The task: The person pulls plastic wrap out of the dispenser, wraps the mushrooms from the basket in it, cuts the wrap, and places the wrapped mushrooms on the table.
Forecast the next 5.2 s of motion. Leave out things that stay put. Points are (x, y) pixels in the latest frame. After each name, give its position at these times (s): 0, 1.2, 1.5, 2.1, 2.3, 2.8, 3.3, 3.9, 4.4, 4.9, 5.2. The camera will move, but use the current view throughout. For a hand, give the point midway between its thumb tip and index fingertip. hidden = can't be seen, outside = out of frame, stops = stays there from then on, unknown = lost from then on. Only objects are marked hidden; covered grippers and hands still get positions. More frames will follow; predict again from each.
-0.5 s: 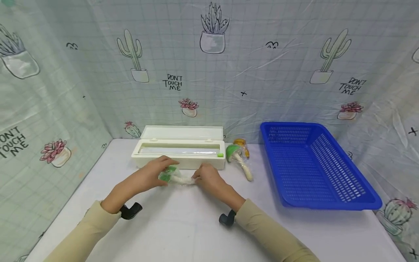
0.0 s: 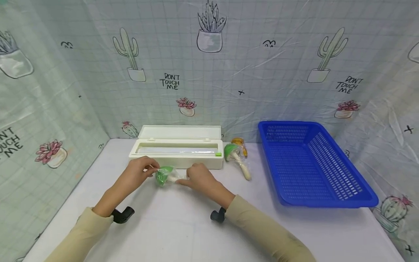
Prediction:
green-capped mushroom in plastic wrap: (171, 176) (172, 175) (173, 175) (173, 179) (175, 178) (178, 182) (175, 183) (170, 183) (179, 183) stops
left hand: (157, 171) (167, 173) (168, 171) (163, 163) (164, 163) (169, 170) (167, 174) (170, 177) (173, 177) (172, 184) (173, 182)
right hand: (182, 184) (179, 182) (174, 171) (168, 170) (170, 165) (172, 167) (177, 176) (171, 191) (190, 184) (185, 177) (179, 180)

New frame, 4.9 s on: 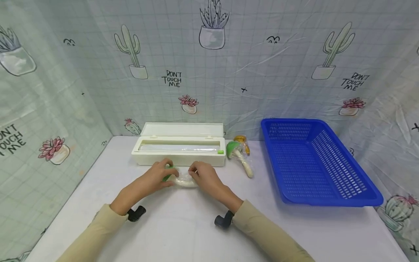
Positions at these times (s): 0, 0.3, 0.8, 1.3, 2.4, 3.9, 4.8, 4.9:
green-capped mushroom in plastic wrap: (181, 180) (181, 182) (177, 181) (177, 180) (181, 175) (210, 169) (217, 173) (218, 173)
left hand: (174, 181) (176, 180) (174, 179) (171, 180) (167, 167) (196, 169) (205, 175) (205, 175)
right hand: (187, 175) (181, 177) (178, 181) (179, 179) (198, 172) (227, 174) (232, 173) (233, 172)

